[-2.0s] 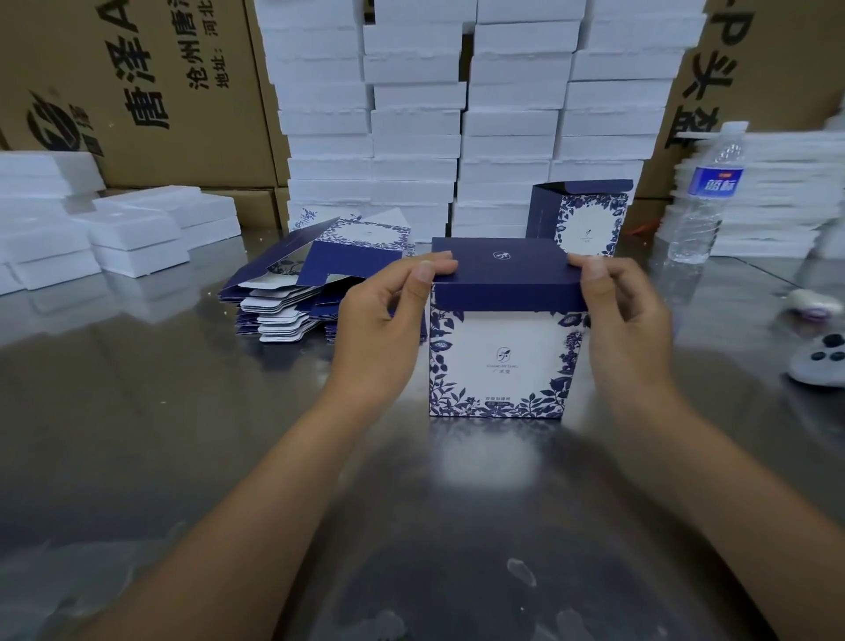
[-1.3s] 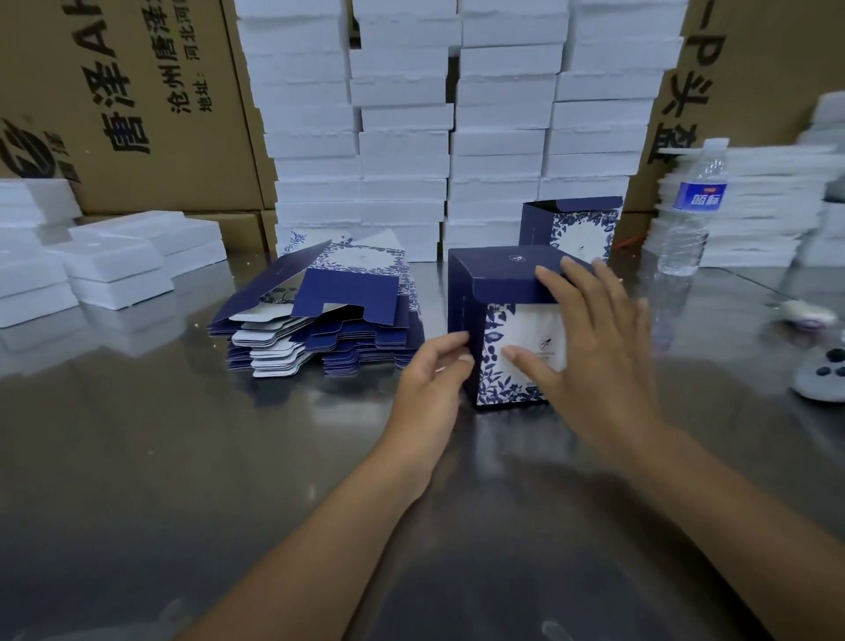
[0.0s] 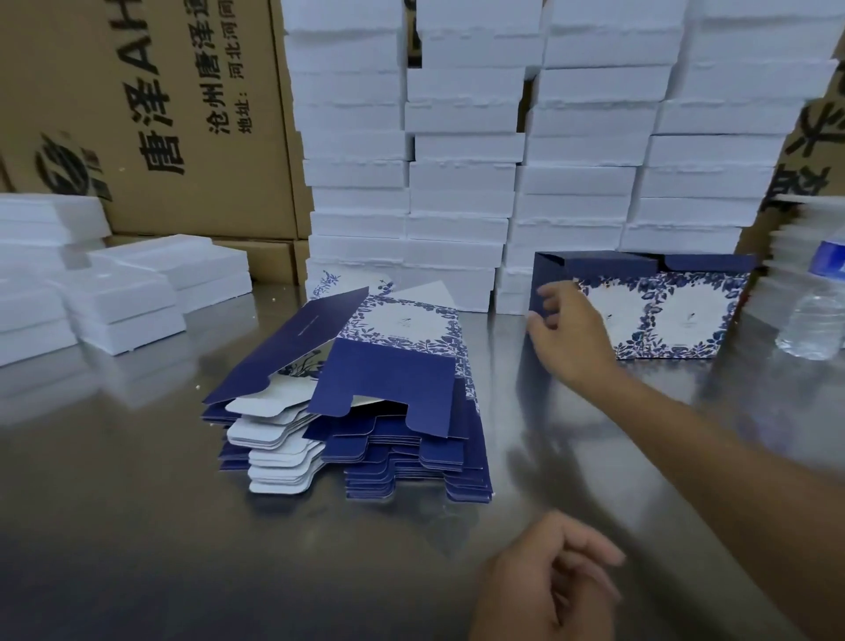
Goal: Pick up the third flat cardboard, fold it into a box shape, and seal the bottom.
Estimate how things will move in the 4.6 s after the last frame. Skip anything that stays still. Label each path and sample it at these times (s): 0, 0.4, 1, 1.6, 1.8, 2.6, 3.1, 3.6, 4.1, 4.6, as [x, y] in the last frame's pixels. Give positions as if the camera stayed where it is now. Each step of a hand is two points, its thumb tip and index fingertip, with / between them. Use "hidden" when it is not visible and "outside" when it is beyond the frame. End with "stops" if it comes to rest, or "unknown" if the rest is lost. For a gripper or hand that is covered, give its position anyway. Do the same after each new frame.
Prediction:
navy and white floral folding carton: [364, 340] [357, 338] [508, 379] [635, 477] [638, 481] [683, 512] [680, 540] [678, 588] [701, 624] outside
left hand: [587, 557]/[648, 571] [560, 558]/[610, 578] [560, 546]/[606, 551] [449, 464]/[509, 493] [482, 486]/[521, 544] [509, 499]/[569, 564] [500, 505]/[554, 557] [490, 501]/[526, 544] [494, 500]/[556, 544] [499, 503]/[561, 553]
right hand: [529, 311]/[536, 296] [421, 347]/[438, 380] [678, 401]/[729, 451] outside outside outside outside/[837, 557] outside outside outside

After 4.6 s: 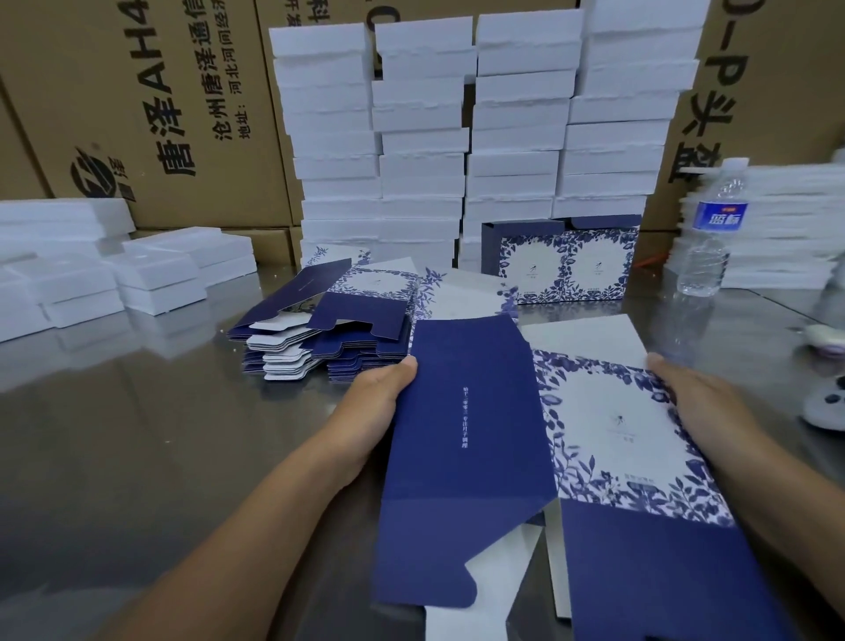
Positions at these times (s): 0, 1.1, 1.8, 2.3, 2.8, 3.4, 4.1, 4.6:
navy and white floral folding carton: [544, 432] [566, 382] [532, 406] [537, 424] [520, 410] [519, 405] [520, 368] [524, 348]
left hand: [414, 355]/[449, 379] [461, 342]/[457, 346] [462, 391]/[453, 380] [451, 368]/[438, 355] [381, 342]/[400, 375] [386, 338]/[394, 376] [389, 342]/[408, 380] [398, 341]/[428, 363]

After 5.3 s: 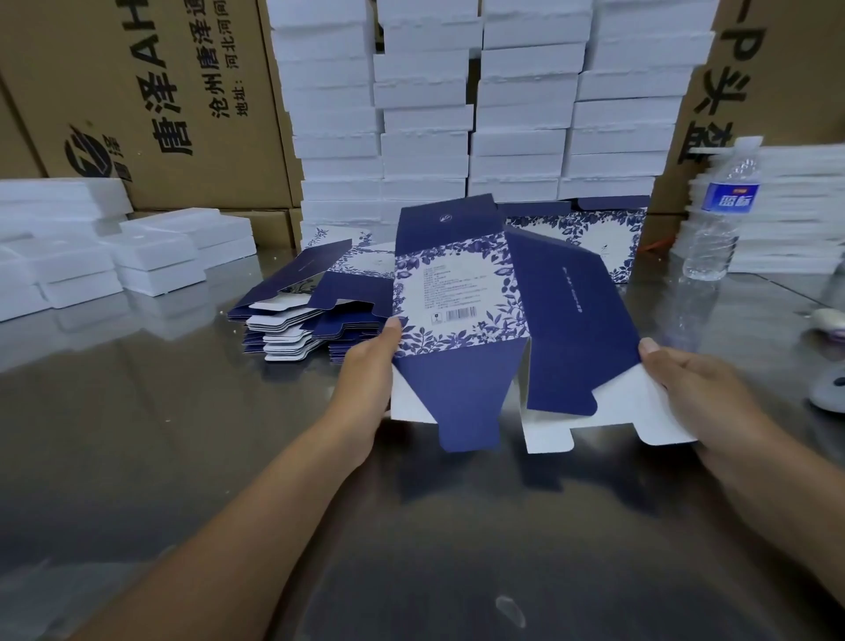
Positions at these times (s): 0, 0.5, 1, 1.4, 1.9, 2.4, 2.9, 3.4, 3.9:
navy and white floral folding carton: [519, 315] [521, 329] [500, 350] [508, 342] [533, 323] [501, 329] [495, 332] [499, 329] [515, 319]
left hand: [396, 316]/[424, 339] [407, 321]/[435, 354] [404, 333]/[419, 355] [401, 307]/[455, 331] [481, 405]/[468, 312] [473, 365]/[430, 312] [469, 350]/[439, 313] [433, 336]/[442, 333] [439, 329]/[454, 354]
right hand: [637, 339]/[617, 373] [637, 345]/[628, 378] [586, 367]/[601, 341] [560, 432]/[570, 337] [624, 344]/[595, 374] [590, 349]/[554, 387] [594, 352]/[549, 391] [584, 348]/[555, 363] [575, 355]/[576, 406]

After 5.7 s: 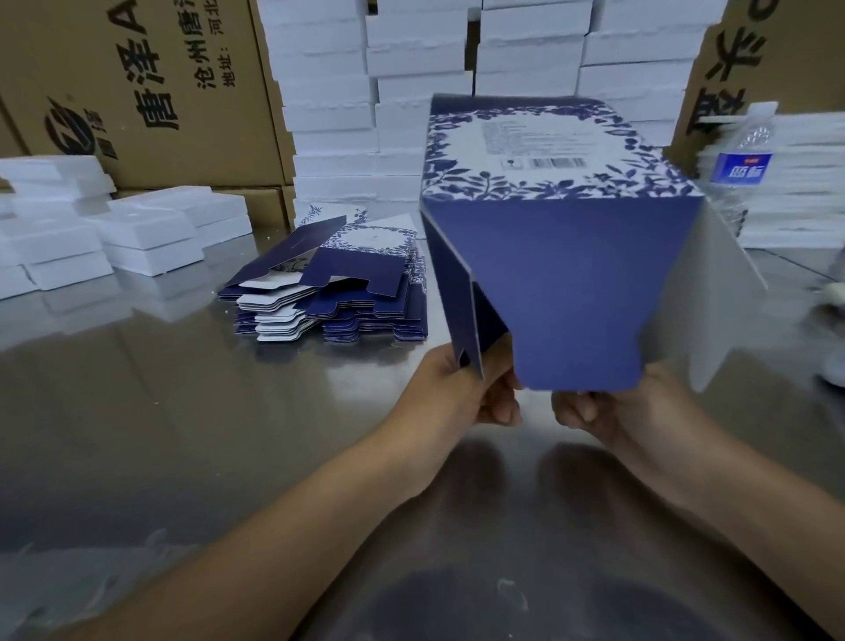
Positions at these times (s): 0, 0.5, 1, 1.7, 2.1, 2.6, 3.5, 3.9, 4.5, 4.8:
navy and white floral folding carton: [554, 238] [564, 243] [536, 245] [525, 270] [528, 280] [520, 299] [512, 322] [528, 326] [520, 326] [520, 325]
left hand: [503, 352]/[517, 393] [494, 363]/[520, 360] [527, 340]/[497, 379] [517, 355]/[509, 385] [498, 340]/[502, 378] [475, 332]/[438, 276] [494, 295]/[467, 262] [519, 309]/[487, 274] [502, 298]/[479, 281] [506, 302]/[481, 283]

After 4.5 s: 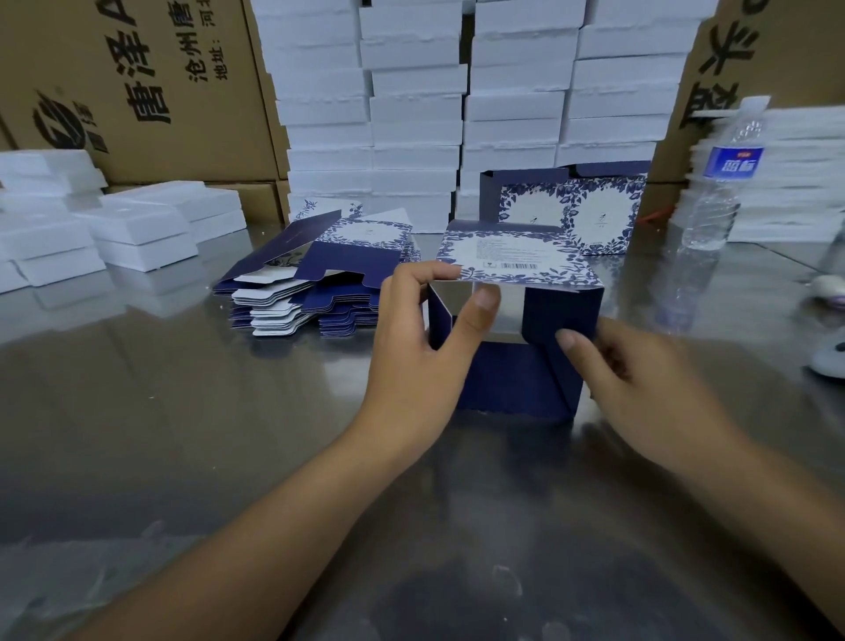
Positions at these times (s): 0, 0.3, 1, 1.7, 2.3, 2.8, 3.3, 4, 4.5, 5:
navy and white floral folding carton: [515, 317] [515, 317] [512, 312] [492, 305] [535, 322] [565, 328] [551, 341] [556, 337] stops
left hand: [496, 289]/[474, 273] [500, 293]/[475, 275] [496, 286]/[472, 271] [430, 259]/[429, 266] [502, 286]/[485, 271] [517, 320]/[478, 304] [488, 302]/[442, 347] [481, 300]/[449, 346] [492, 331]/[454, 374] [496, 361]/[455, 392]
right hand: [566, 335]/[601, 376] [552, 350]/[607, 393] [546, 383]/[595, 411] [540, 379]/[591, 413] [575, 314]/[578, 255] [653, 255]/[639, 297] [621, 272]/[614, 334] [626, 269]/[613, 324] [629, 269]/[630, 333] [624, 265]/[599, 321]

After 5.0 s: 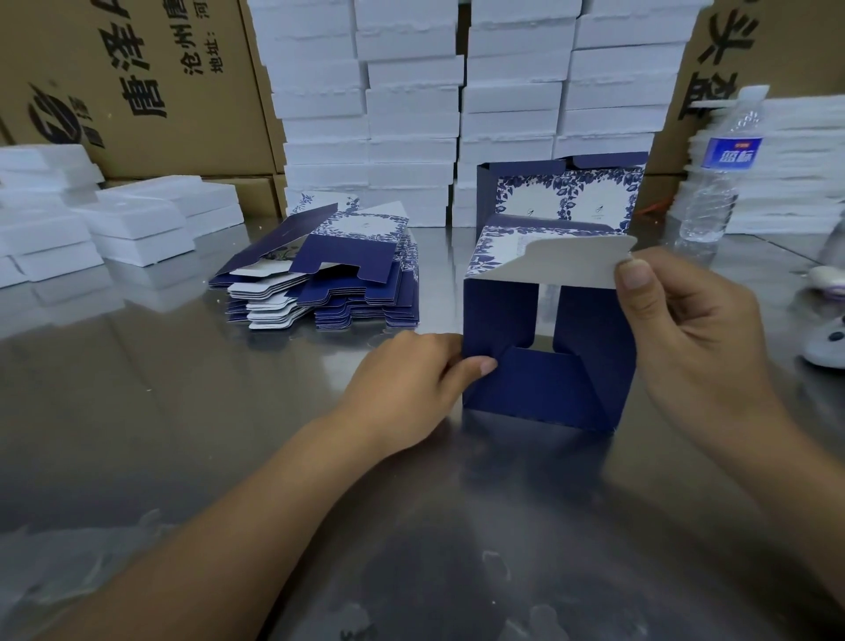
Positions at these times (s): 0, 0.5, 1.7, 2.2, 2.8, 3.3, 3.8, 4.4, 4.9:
navy and white floral folding carton: [548, 321] [548, 322] [571, 312] [534, 328] [524, 328] [537, 332] [541, 331] [539, 329] [533, 324]
left hand: [489, 352]/[448, 382] [488, 376]/[454, 398] [496, 396]/[458, 401] [436, 250]/[473, 252] [465, 279]/[474, 250] [525, 301]/[512, 282] [526, 294]/[523, 284] [503, 290]/[510, 283] [480, 284]/[492, 285]
right hand: [612, 254]/[587, 310] [610, 254]/[588, 314] [671, 228]/[630, 287] [591, 271]/[573, 278] [555, 367]/[540, 270] [549, 303]/[554, 283] [551, 293]/[560, 277] [576, 283]/[585, 281] [602, 273]/[600, 280]

